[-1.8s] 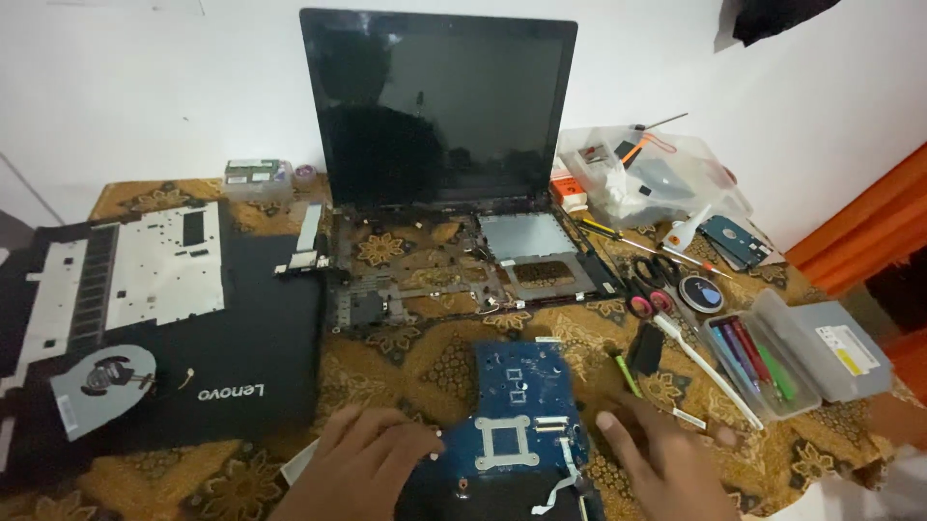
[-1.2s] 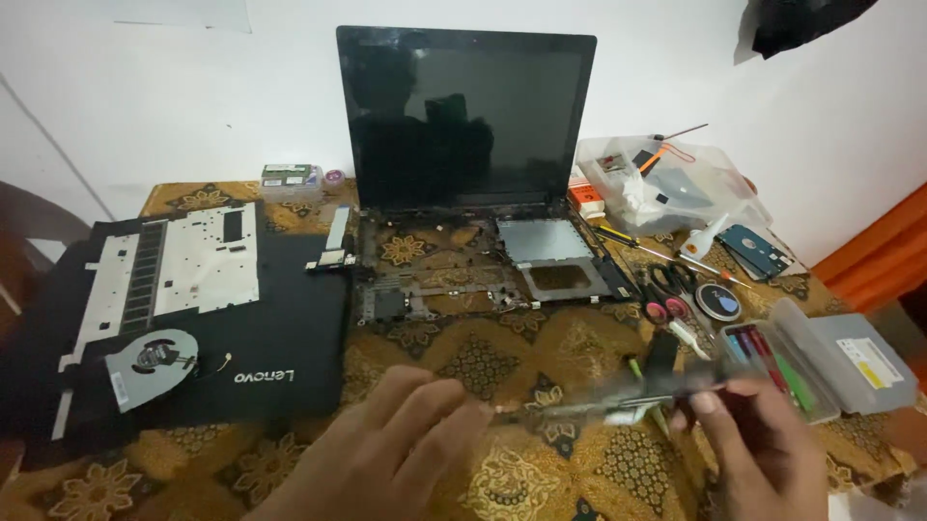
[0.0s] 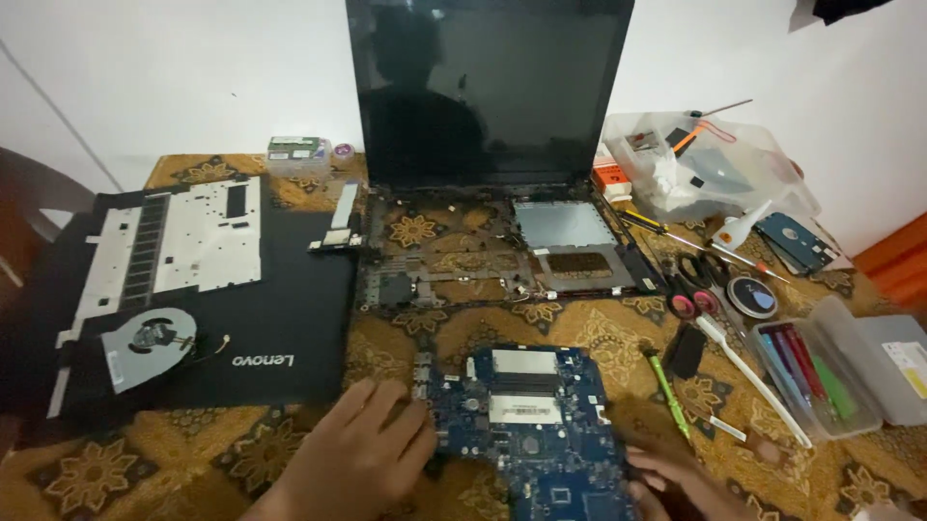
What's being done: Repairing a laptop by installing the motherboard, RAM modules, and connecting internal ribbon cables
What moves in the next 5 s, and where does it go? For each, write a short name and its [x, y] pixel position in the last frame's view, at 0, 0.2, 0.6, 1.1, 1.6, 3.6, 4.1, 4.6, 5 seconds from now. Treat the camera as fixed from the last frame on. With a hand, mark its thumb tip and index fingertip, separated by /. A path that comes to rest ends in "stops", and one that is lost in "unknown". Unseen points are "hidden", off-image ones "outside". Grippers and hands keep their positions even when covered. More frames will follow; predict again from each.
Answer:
copper heatsink with heat pipe: [688, 398] [688, 398] [688, 398] [702, 396] [625, 433] [499, 450] [485, 440] stops
left hand: [438, 436]/[431, 425] [431, 434]/[433, 421] [430, 439]/[428, 423] [412, 446]/[414, 417] [455, 484]/[481, 406] unknown
right hand: [631, 492]/[619, 451] [638, 493]/[621, 463] [721, 453]/[718, 428] [740, 430]/[744, 431] [670, 474]/[655, 414] [578, 473]/[571, 443] [564, 492]/[562, 430] [560, 495]/[552, 429] [561, 496]/[557, 434]

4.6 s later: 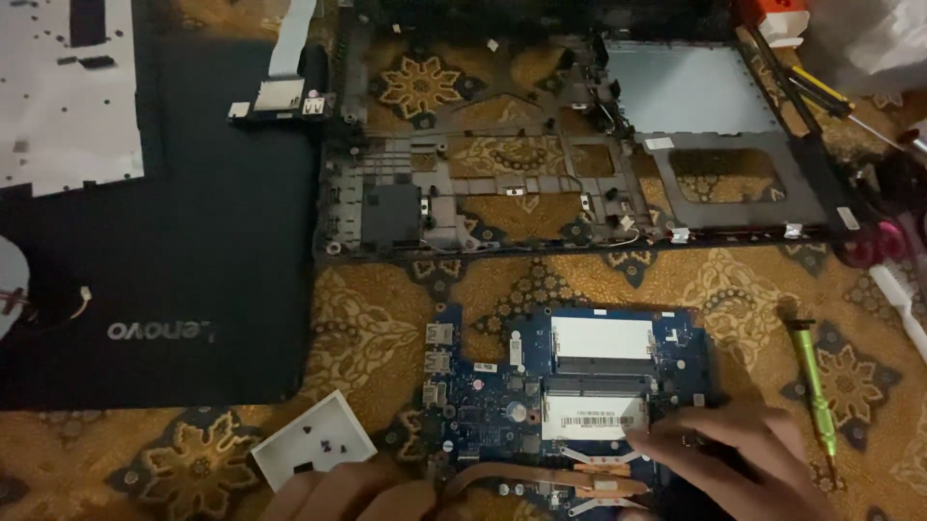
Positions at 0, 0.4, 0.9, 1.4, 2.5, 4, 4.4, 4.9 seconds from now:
copper heatsink with heat pipe: [533, 475] [533, 476] [528, 474] [521, 471] [530, 467] [524, 456] stops
green precision screwdriver: [814, 386] [814, 386] [814, 386] [814, 386] [814, 386] [814, 386] [810, 360] [504, 420]
small white screw tray: [314, 444] [314, 444] [314, 444] [314, 444] [314, 444] [314, 444] [314, 444] [331, 467]
left hand: [449, 520]/[445, 502] [436, 516]/outside [442, 512]/[438, 501] [449, 517]/[418, 484] outside/[475, 514] outside/[412, 475] outside/[273, 433] outside/[306, 426]
right hand: [627, 515]/[626, 427] [627, 514]/[630, 431] [628, 501]/[627, 425] [637, 503]/[635, 424] outside/[648, 511] [766, 495]/[766, 469] [812, 366]/[789, 321] [485, 484]/[482, 417]

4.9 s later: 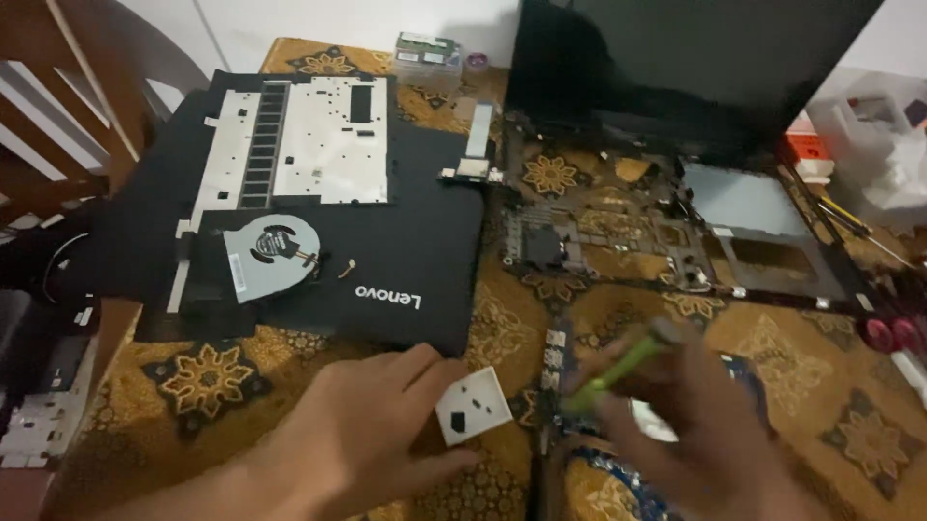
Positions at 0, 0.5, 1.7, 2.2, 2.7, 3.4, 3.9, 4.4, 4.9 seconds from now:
copper heatsink with heat pipe: [587, 443] hidden hidden hidden hidden [654, 473] [646, 466] [640, 463] [639, 465]
green precision screwdriver: [616, 370] [540, 358] [562, 364] [566, 368] [665, 425] [676, 448] [676, 457] [690, 451] [719, 442]
left hand: [475, 458]/[467, 367] [475, 431]/[468, 376] [493, 427]/[487, 411] [488, 430]/[487, 423] [612, 425]/[601, 410] [666, 438]/[658, 432] [666, 439]/[661, 426] [648, 455]/[644, 438] [634, 458]/[640, 441]
right hand: [602, 407]/[602, 365] [538, 399]/[571, 306] [548, 400]/[607, 299] [570, 410]/[626, 318] [673, 446]/[630, 402] [655, 472]/[662, 427] [670, 473]/[656, 438] [664, 459]/[675, 440] [718, 418]/[659, 430]

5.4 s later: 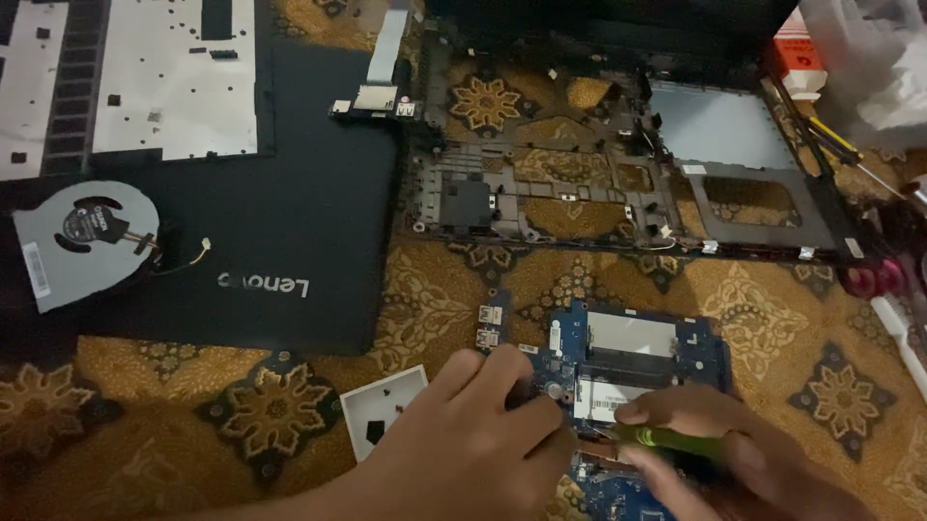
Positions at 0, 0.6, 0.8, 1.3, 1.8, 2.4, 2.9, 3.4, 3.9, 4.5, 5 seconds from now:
green precision screwdriver: [669, 440] [669, 443] [669, 440] [672, 445] [653, 443] [671, 469] [666, 453] [659, 457] [651, 445] stops
left hand: [572, 473]/[584, 440] [572, 463]/[580, 436] [571, 471]/[580, 433] [575, 471]/[579, 434] [570, 467]/[572, 436] [559, 454]/[566, 450] [564, 458]/[568, 447] [562, 457]/[562, 448] [557, 457]/[565, 442] stops
right hand: [703, 411]/[622, 400] [676, 431]/[620, 389] [629, 446]/[640, 413] [621, 446]/[609, 402] [629, 453]/[688, 390] [656, 487]/[732, 442] [633, 458]/[667, 473] [640, 470]/[675, 443] [638, 454]/[637, 425] [631, 449]/[629, 453] [633, 461]/[632, 410]

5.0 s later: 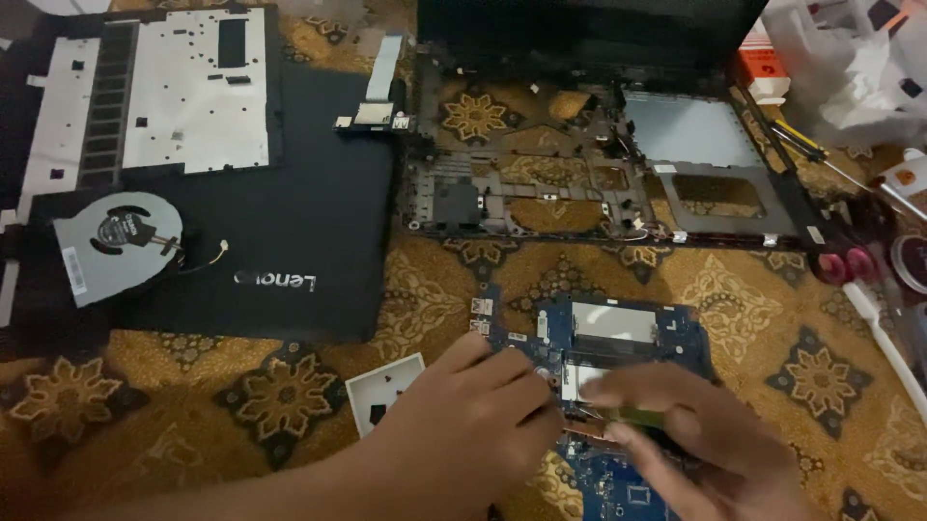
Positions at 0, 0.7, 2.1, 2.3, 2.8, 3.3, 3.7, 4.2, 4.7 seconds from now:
copper heatsink with heat pipe: [574, 426] [573, 428] [429, 470] [429, 470] [610, 440] [649, 439] [631, 440] [633, 441] [530, 417]
green precision screwdriver: [634, 415] [625, 422] [427, 353] [534, 347] [783, 412] [784, 439] [772, 437] [759, 434] [763, 438]
left hand: [554, 432]/[557, 417] [552, 435]/[559, 417] [357, 506]/[344, 381] [350, 511]/[358, 381] outside/[589, 458] [642, 508]/[655, 454] [576, 518]/[630, 468] [594, 498]/[617, 462] [618, 495]/[631, 451]
right hand: [616, 431]/[611, 382] [599, 417]/[588, 414] [411, 395]/[430, 300] [502, 401]/[568, 300] [729, 433]/[865, 373] [731, 459]/[852, 400] [724, 462]/[832, 399] stops

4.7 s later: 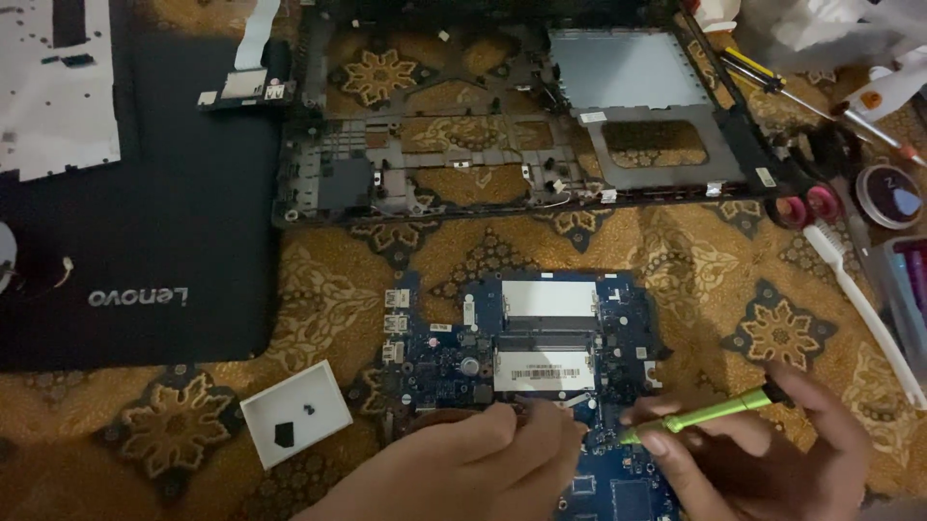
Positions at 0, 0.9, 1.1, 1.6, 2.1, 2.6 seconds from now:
copper heatsink with heat pipe: [456, 415] [562, 412] stops
green precision screwdriver: [701, 415] [660, 471] [648, 476] [675, 456] [674, 474] [669, 494]
left hand: [549, 493]/[563, 442] outside/[567, 456] outside/[550, 461] outside/[585, 464] outside/[568, 473] outside/[582, 464]
right hand: [655, 446]/[771, 362] [626, 487]/[627, 412] [624, 470]/[602, 417] [717, 427]/[643, 426] [629, 496]/[627, 438] outside/[697, 480]

